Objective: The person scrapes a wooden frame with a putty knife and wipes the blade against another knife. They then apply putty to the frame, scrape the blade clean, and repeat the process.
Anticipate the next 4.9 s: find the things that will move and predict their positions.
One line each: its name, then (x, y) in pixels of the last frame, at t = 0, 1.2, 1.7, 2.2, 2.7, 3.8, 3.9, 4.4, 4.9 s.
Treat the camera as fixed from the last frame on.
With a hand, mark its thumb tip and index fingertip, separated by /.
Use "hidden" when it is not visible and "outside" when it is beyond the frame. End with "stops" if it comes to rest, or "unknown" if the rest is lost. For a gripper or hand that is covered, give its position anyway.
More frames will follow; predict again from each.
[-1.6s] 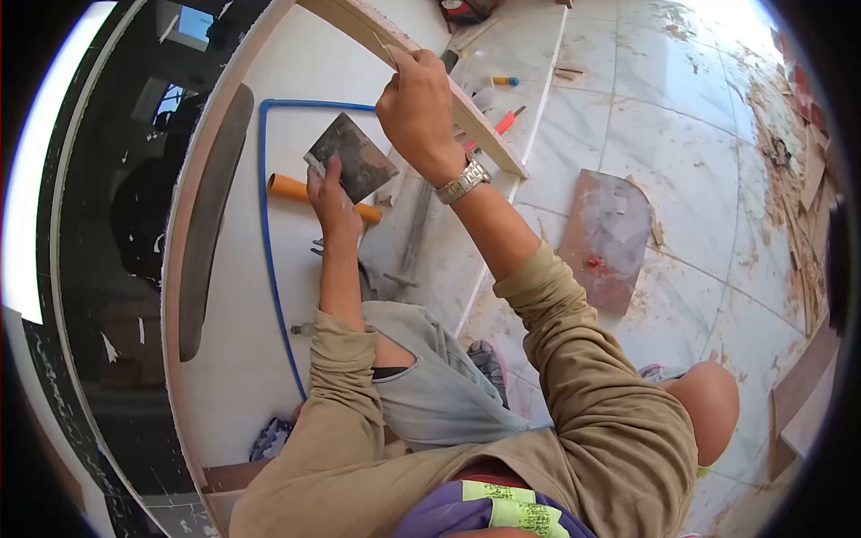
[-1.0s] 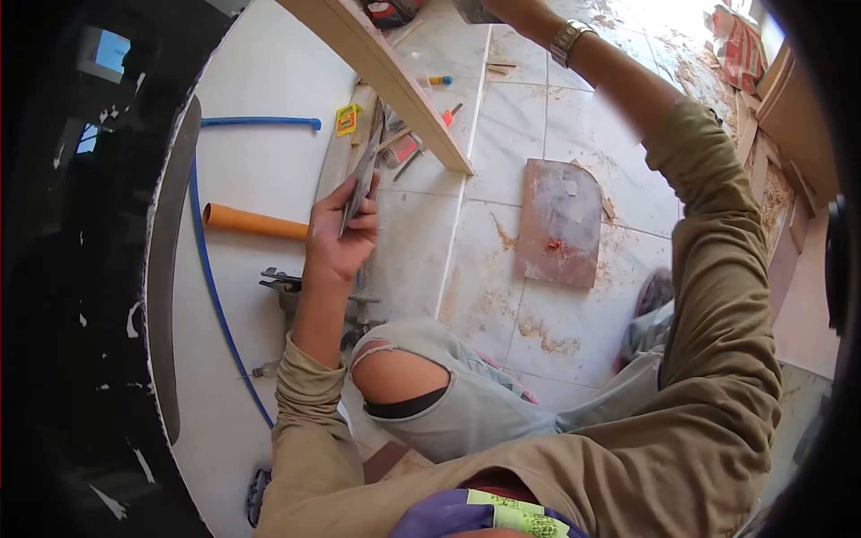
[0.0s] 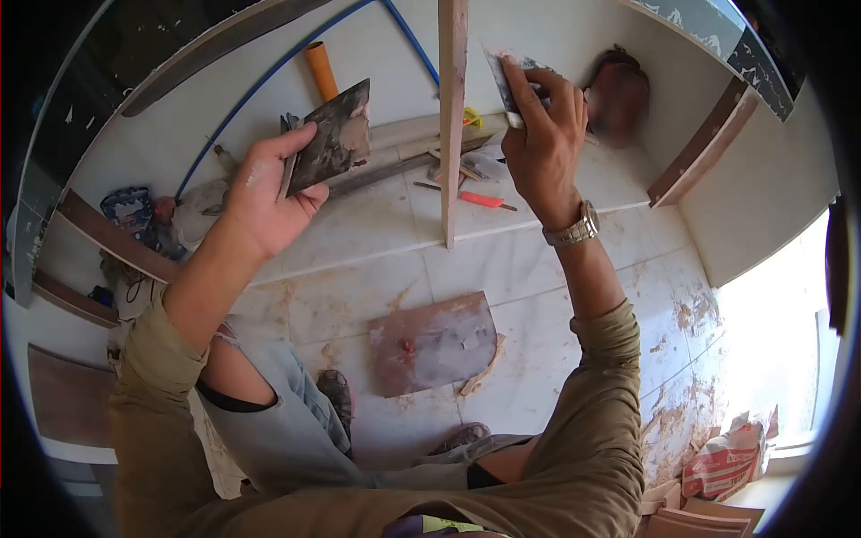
dark metal putty scraper: (330, 139) (322, 150) (317, 150) (318, 150) (312, 147) (308, 145) (310, 144) (307, 146) (314, 148)
putty-smeared metal scraper: (514, 86) (487, 104) (489, 85) (490, 91) (488, 64) (494, 121) (501, 76) (494, 84) (490, 109)
left hand: (311, 124)/(323, 126) (302, 139)/(306, 143) (298, 138)/(303, 141) (298, 135)/(306, 137) (295, 139)/(309, 131) (294, 135)/(305, 133) (298, 136)/(306, 135) (292, 138)/(302, 135) (300, 139)/(310, 137)
right hand: (527, 110)/(505, 62) (491, 129)/(461, 94) (490, 109)/(461, 74) (490, 122)/(465, 83) (481, 86)/(465, 49) (484, 143)/(468, 109) (491, 101)/(475, 62) (481, 105)/(463, 65) (474, 135)/(459, 100)

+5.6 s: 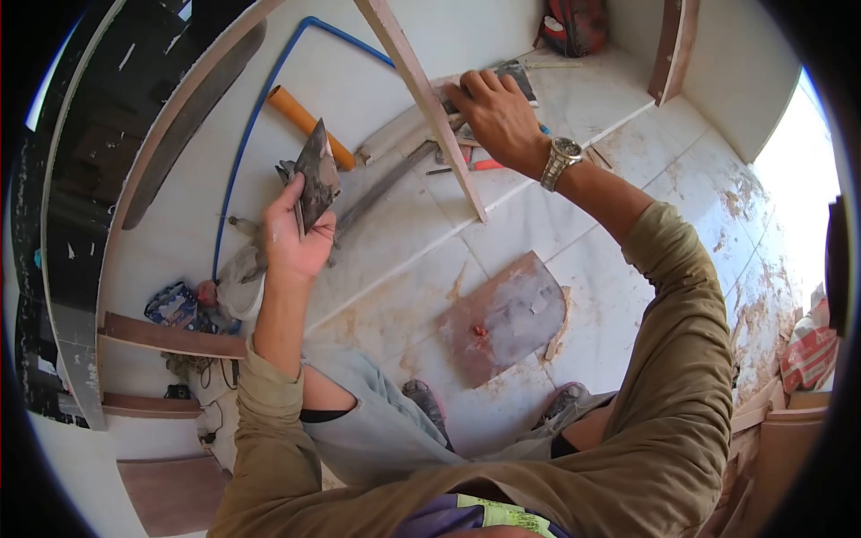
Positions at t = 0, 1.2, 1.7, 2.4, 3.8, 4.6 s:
dark metal putty scraper: (316, 178) (320, 186) (309, 177) (300, 184) stops
putty-smeared metal scraper: (484, 91) (432, 166) outside outside outside outside
left hand: (299, 177)/(307, 171) (292, 177)/(295, 151) (282, 173)/(291, 149) (278, 179)/(291, 157) stops
right hand: (478, 104)/(449, 83) (462, 194)/(392, 186) outside (420, 5)/outside outside (419, 0)/outside

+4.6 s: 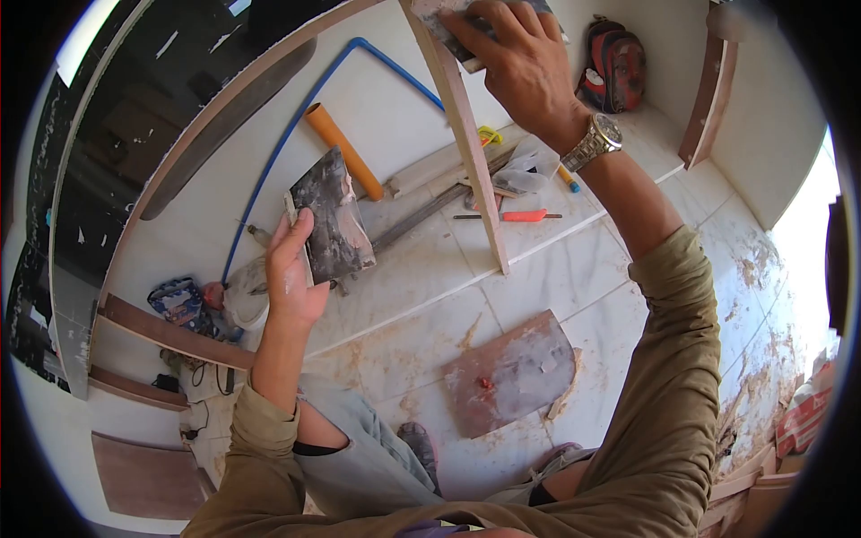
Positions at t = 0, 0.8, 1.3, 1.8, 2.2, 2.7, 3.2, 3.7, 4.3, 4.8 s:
dark metal putty scraper: (331, 218) (330, 216) (331, 219) (342, 215) (362, 170) (392, 59) (410, 49) (427, 183) (400, 59) (399, 156)
putty-smeared metal scraper: (482, 24) (472, 19) (510, 94) (463, 7) (505, 109) (551, 93) (551, 100) (555, 108) (538, 170) (547, 153)
left hand: (306, 209)/(318, 189) (305, 207)/(321, 186) (307, 211)/(324, 196) (319, 207)/(334, 195) (337, 168)/(345, 165) (361, 63)/(374, 61) (384, 54)/(391, 53) (407, 181)/(418, 182) (367, 67)/(377, 65) (374, 153)/(380, 149)
right hand: (482, 44)/(448, 18) (470, 30)/outside (510, 119)/(477, 93) (489, 15)/outside (531, 121)/(503, 103) (579, 120)/(549, 90) (581, 128)/(553, 96) (590, 136)/(553, 96) (567, 190)/(520, 157) (581, 179)/(541, 139)

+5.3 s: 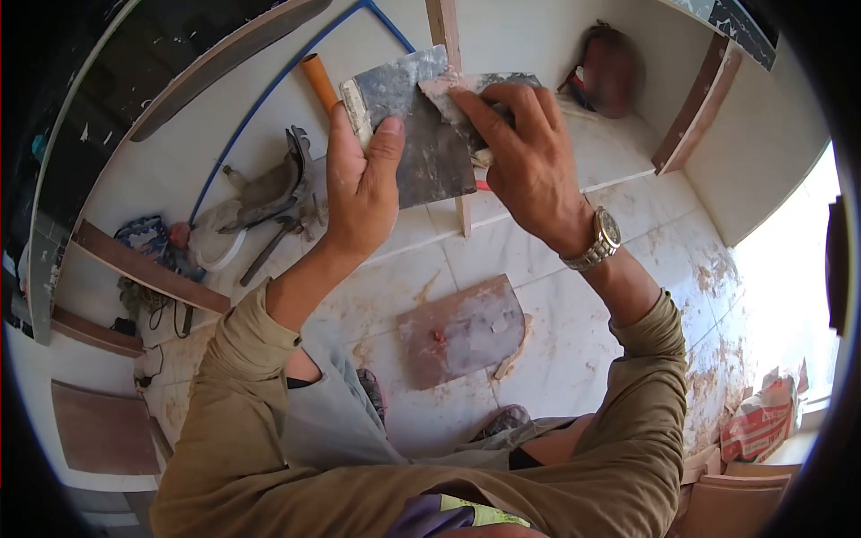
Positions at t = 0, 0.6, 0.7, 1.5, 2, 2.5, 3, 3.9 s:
dark metal putty scraper: (410, 128) (436, 163) (416, 142) (363, 109) (337, 115) (305, 121) (310, 124) (334, 135)
putty-smeared metal scraper: (480, 110) (527, 181) (554, 155) (560, 35) (499, 8) outside (491, 27) (502, 79)
left hand: (393, 119)/(387, 91) (418, 135)/(428, 111) (405, 128)/(417, 108) (351, 106)/(364, 102) (320, 111)/(334, 104) (289, 117)/(304, 108) (294, 118)/(311, 108) (316, 127)/(330, 121)
right hand: (492, 137)/(465, 98) (540, 172)/(529, 152) (565, 162)/(555, 135) (567, 62)/(559, 33) (491, 25)/outside (473, 7)/outside (481, 46)/(467, 15) (500, 98)/(468, 72)

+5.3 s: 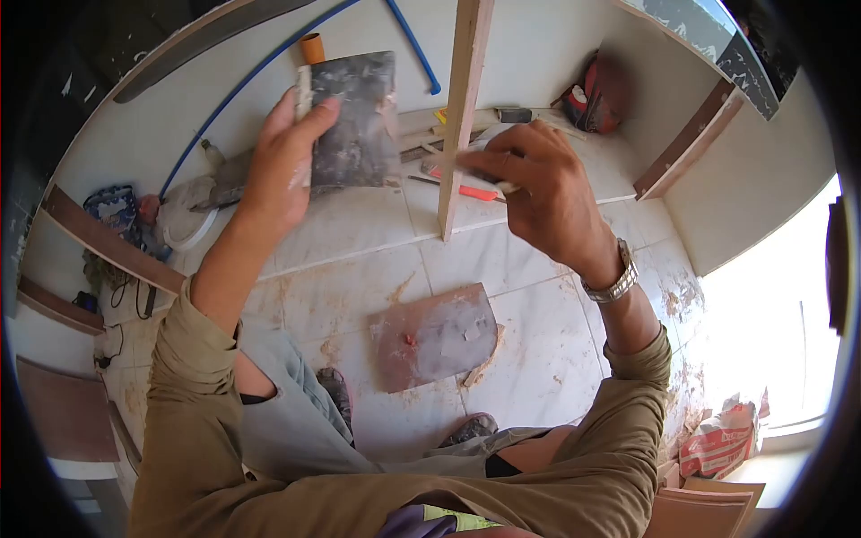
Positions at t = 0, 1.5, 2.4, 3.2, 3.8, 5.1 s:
dark metal putty scraper: (350, 121) (323, 139) (328, 135) stops
putty-smeared metal scraper: (487, 171) (529, 51) (522, 76) (519, 82) (513, 64) (510, 105)
left hand: (335, 101)/(344, 86) (310, 119)/(319, 102) stops
right hand: (515, 182)/(470, 158) (525, 70)/(505, 38) (519, 99)/(498, 67) (515, 107)/(494, 77) (519, 72)/(501, 38) (505, 129)/(488, 98)

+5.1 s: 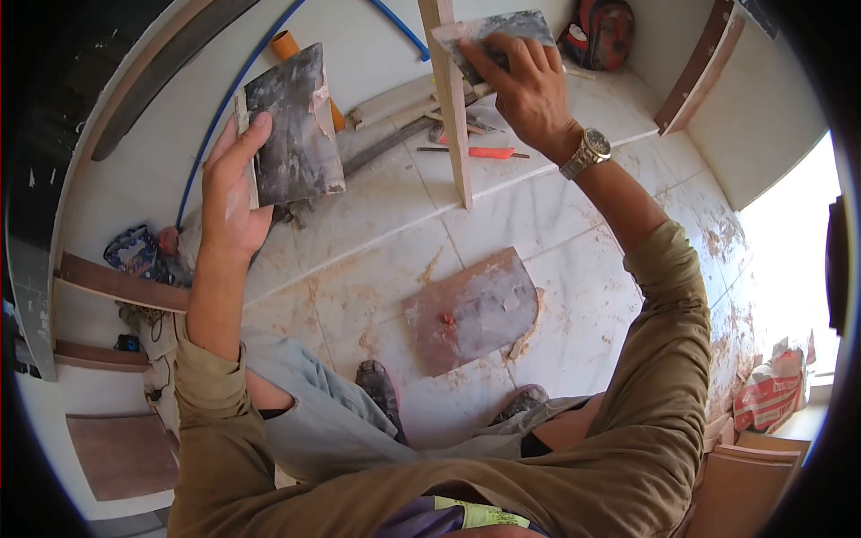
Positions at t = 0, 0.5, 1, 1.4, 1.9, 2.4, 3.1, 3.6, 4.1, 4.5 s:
dark metal putty scraper: (291, 128) (324, 145) (351, 45) (402, 95) (355, 168) (439, 209) (363, 146) (377, 171) (369, 176) (352, 142)
putty-smeared metal scraper: (494, 47) (489, 104) (476, 191) (546, 72) (525, 97) (552, 257) (422, 236) (443, 202) (424, 221) (400, 225)
left hand: (266, 115)/(279, 94) (300, 132)/(313, 126) (330, 43)/(340, 37) (388, 88)/(388, 88) (340, 163)/(345, 166) (432, 203)/(446, 201) (355, 134)/(360, 133) (368, 165)/(376, 162) (354, 158)/(369, 153) (342, 133)/(356, 135)
right hand: (497, 76)/(465, 45) (494, 126)/(463, 99) (502, 206)/(465, 181) (567, 107)/(547, 71) (524, 103)/(510, 84) (546, 279)/(521, 257) (431, 218)/(429, 210) (461, 179)/(454, 172) (436, 236)/(413, 211) (398, 238)/(398, 225)

